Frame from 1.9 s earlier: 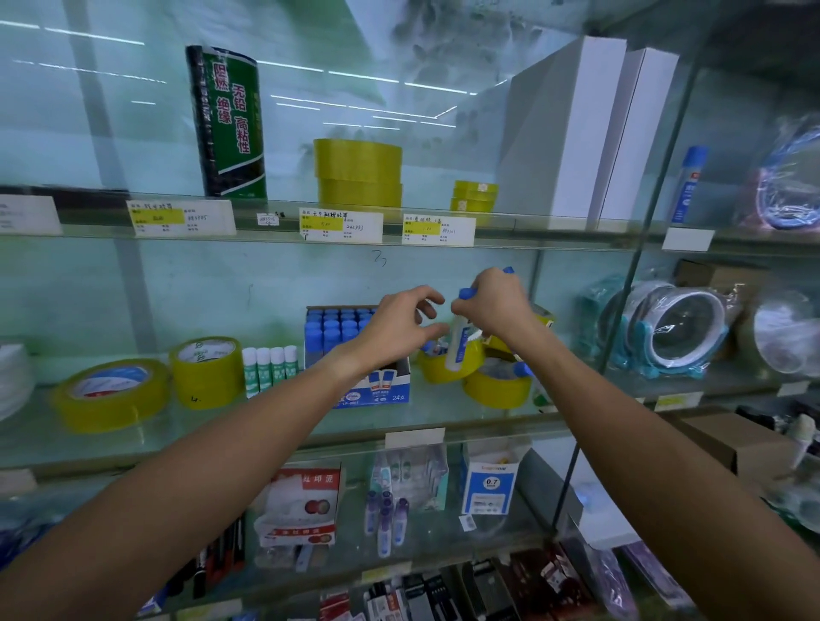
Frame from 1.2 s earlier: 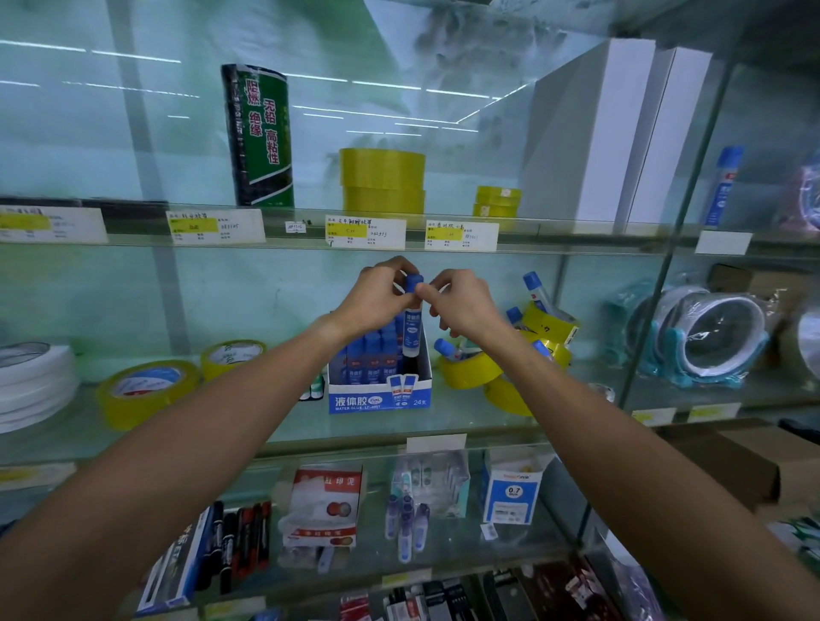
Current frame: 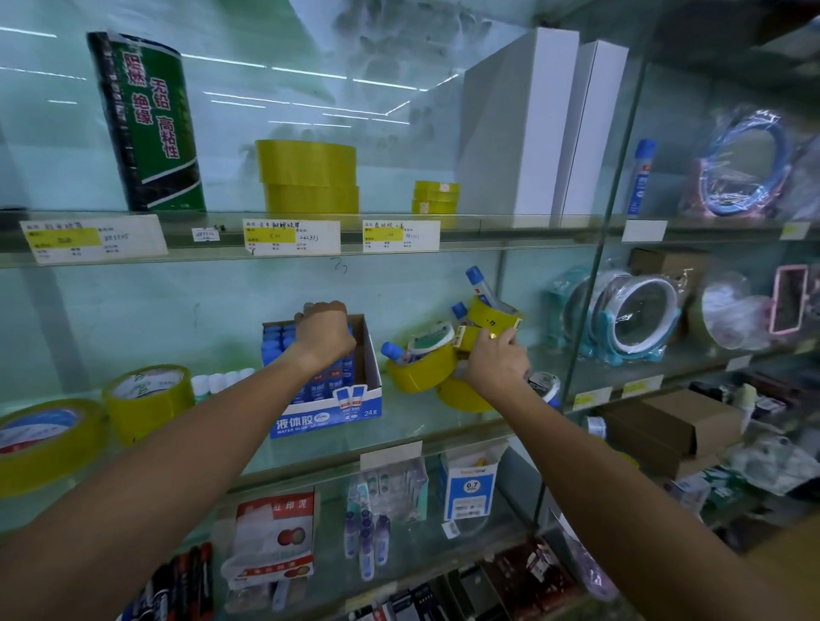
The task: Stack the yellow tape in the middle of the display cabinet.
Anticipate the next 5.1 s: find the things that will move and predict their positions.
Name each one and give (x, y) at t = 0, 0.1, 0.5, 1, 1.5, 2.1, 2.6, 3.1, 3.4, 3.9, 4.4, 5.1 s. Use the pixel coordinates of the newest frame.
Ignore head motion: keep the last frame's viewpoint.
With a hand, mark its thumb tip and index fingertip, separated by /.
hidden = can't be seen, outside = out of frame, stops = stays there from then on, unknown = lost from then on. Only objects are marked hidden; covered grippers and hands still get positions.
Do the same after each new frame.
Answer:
blue-capped glue bottle: hidden (483, 341) (462, 331) (431, 316) (383, 327) (349, 343) hidden hidden hidden hidden hidden hidden
blue-capped glue bottle: (503, 373) (503, 373) (503, 373) (503, 373) (503, 373) (503, 373) (503, 373) (477, 342) (428, 325) (354, 337) (331, 360) hidden
left hand: (347, 344)/(341, 328) (349, 342)/(342, 323) (360, 323)/(349, 309) (438, 332)/(423, 305) (392, 312)/(392, 284) (359, 332)/(346, 320) (359, 337)/(346, 322) (369, 327)/(364, 318) (395, 309)/(394, 313) (382, 302)/(377, 292) (356, 337)/(351, 326) (369, 352)/(365, 330)
right hand: (471, 362)/(489, 341) (479, 360)/(490, 346) (495, 337)/(486, 328) (421, 294)/(447, 299) (377, 296)/(394, 295) (371, 330)/(377, 330) (461, 344)/(461, 336) (495, 350)/(499, 345) (438, 333)/(452, 326) (373, 326)/(385, 319) (365, 356)/(362, 355) (473, 366)/(487, 350)

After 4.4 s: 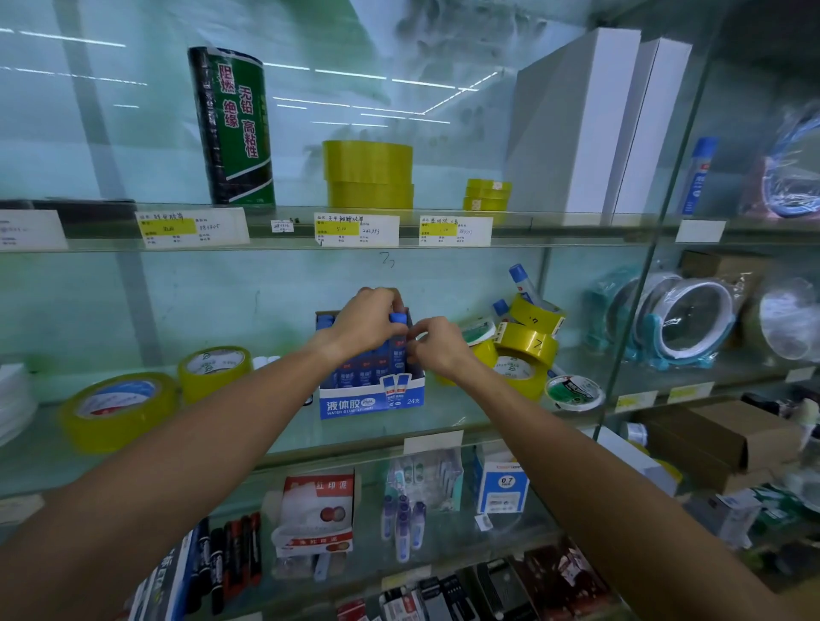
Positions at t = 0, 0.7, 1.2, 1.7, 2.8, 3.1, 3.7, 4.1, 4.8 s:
white tape roll with green label: (574, 392) (574, 392) (554, 393) (511, 320) (3, 334) outside outside outside outside
left hand: (404, 328)/(399, 317) (415, 342)/(412, 322) (421, 345)/(420, 331) (445, 335)/(443, 322) (107, 344)/(26, 307) outside outside outside (160, 342)/(172, 342)
right hand: (411, 346)/(407, 345) (515, 361)/(530, 346) (578, 384)/(589, 389) (546, 322)/(537, 312) (106, 342)/(113, 315) outside outside outside (309, 309)/(306, 308)

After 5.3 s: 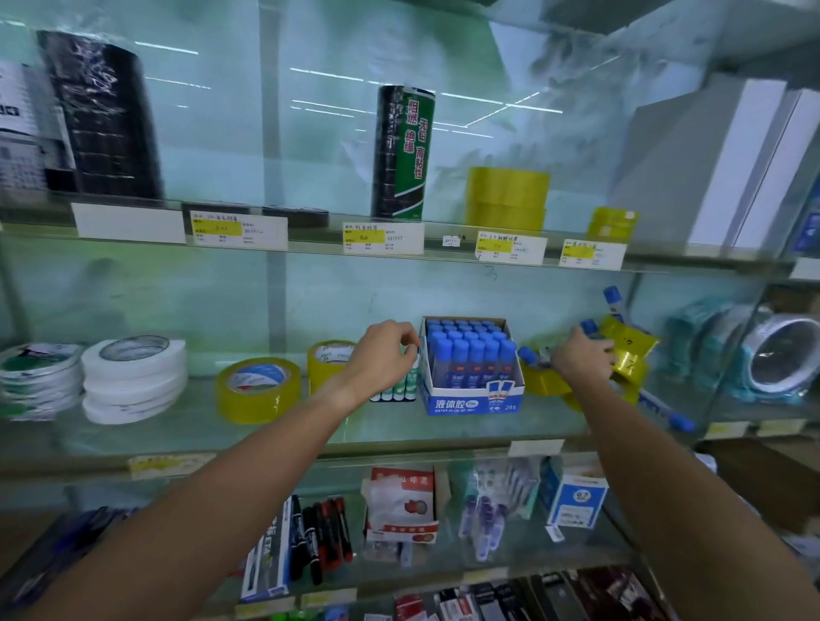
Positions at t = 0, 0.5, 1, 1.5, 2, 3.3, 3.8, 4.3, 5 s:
white tape roll with green label: (548, 351) (560, 340) (524, 308) (445, 322) (332, 325) (50, 348) (38, 353) stops
left hand: (410, 345)/(416, 346) (422, 349)/(430, 351) (461, 336)/(466, 327) (422, 319)/(418, 307) (354, 338)/(305, 305) (84, 349)/(27, 361) (168, 317)/(174, 317) (383, 338)/(392, 343) (464, 340)/(474, 345)
right hand: (556, 355)/(577, 341) (589, 344)/(581, 337) (548, 331)/(555, 324) (471, 325)/(472, 319) (356, 323)/(355, 326) (245, 345)/(243, 354) (299, 346)/(295, 354) (446, 324)/(440, 320) (537, 356)/(529, 349)

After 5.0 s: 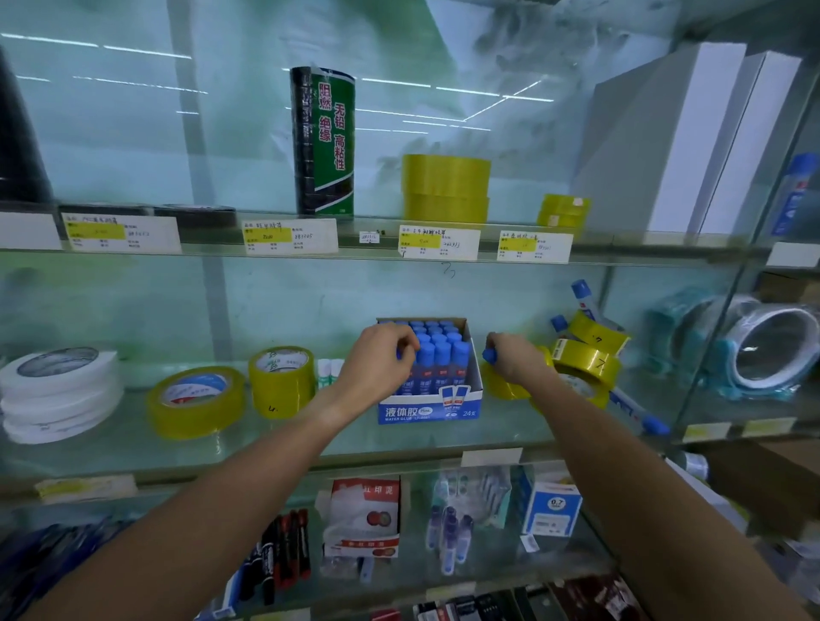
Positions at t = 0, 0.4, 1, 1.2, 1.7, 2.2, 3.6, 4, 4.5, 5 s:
blue-capped glue bottle: (491, 355) (504, 317) (470, 309) (467, 316) (465, 328) hidden hidden hidden hidden hidden
large yellow tape roll: (507, 379) (507, 379) (507, 379) (507, 379) (507, 379) (512, 374) (257, 319) (187, 350) (189, 375) (189, 377)
left hand: (406, 344)/(418, 350) (443, 312)/(454, 311) (442, 312)/(456, 314) (442, 316)/(455, 321) (442, 325)/(454, 332) (460, 336)/(475, 343) (245, 310)/(235, 308) (176, 365)/(152, 318) (196, 421)/(147, 350) (194, 420)/(155, 353)
right hand: (499, 357)/(492, 349) (507, 300)/(505, 285) (473, 297)/(473, 283) (467, 306)/(469, 294) (466, 334)/(468, 319) (521, 389)/(514, 363) (276, 324)/(275, 302) (196, 368)/(207, 342) (190, 397)/(198, 368) (192, 399)/(200, 372)

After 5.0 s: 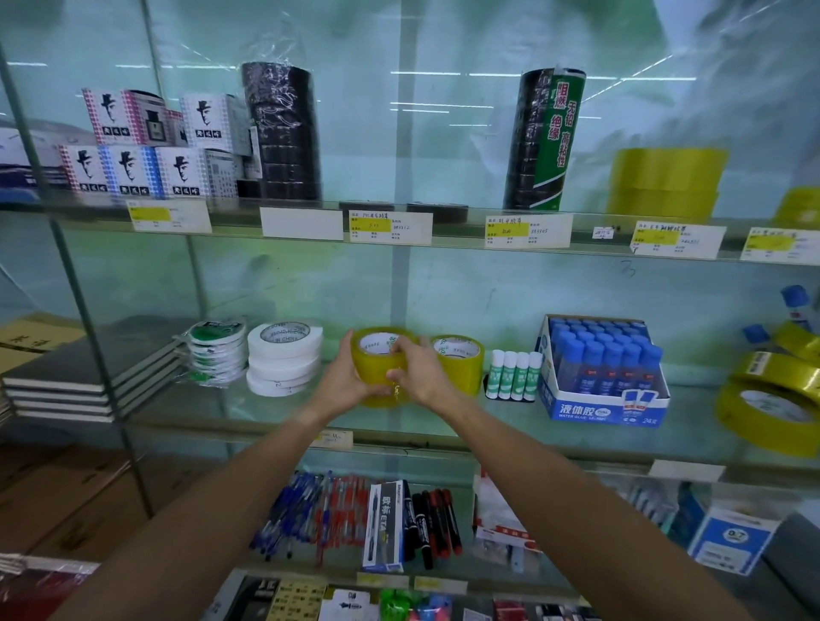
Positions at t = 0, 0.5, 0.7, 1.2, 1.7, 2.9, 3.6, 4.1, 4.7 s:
blue-capped glue bottle: (801, 306) (801, 306) (801, 306) (801, 306) (801, 306) (699, 328) (648, 317) (641, 331) hidden
left hand: (394, 393)/(359, 331) (401, 391)/(363, 331) (414, 377)/(386, 331) (520, 349)/(529, 347) (619, 362)/(633, 366) (711, 298)/(707, 279) (664, 302)/(667, 288) (656, 340)/(648, 325) (656, 336)/(648, 329)
right hand: (389, 374)/(392, 351) (386, 374)/(391, 344) (419, 360)/(417, 334) (569, 327)/(558, 324) (751, 338)/(746, 318) (724, 329)/(729, 328) (681, 338)/(677, 317) (672, 362)/(668, 345) outside

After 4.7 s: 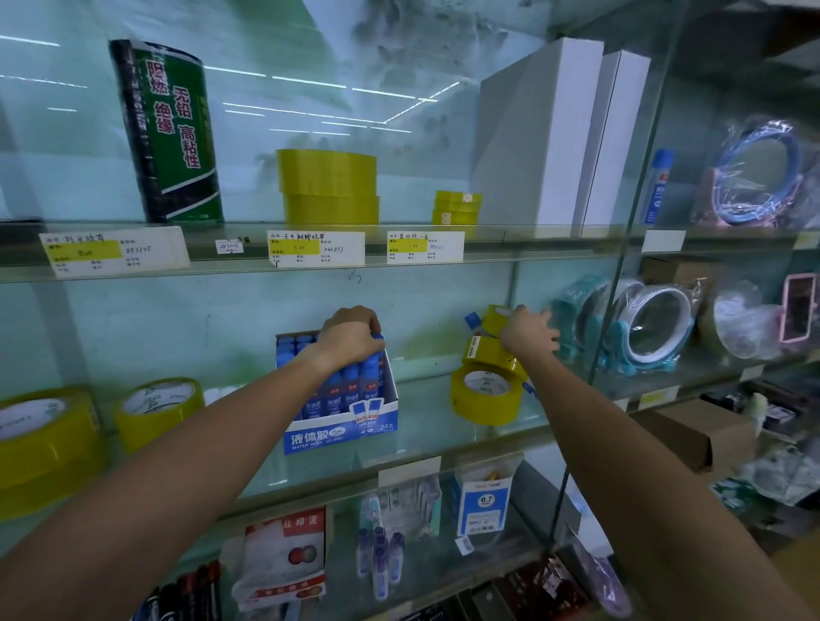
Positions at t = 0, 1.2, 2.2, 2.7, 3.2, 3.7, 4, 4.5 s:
small yellow tape roll: (500, 321) (323, 302) (144, 380) (151, 387) stops
left hand: (382, 340)/(378, 333) (298, 294)/(285, 294) (114, 374)/(103, 383) (113, 377)/(106, 385) (111, 370)/(105, 373) (249, 357)/(259, 352) (307, 358)/(318, 354) (337, 357)/(348, 357)
right hand: (511, 330)/(518, 320) (326, 335)/(329, 310) (186, 387)/(168, 382) (189, 385)/(175, 381) (183, 381)/(175, 367) (347, 310)/(336, 297) (467, 328)/(466, 313) (504, 330)/(508, 338)

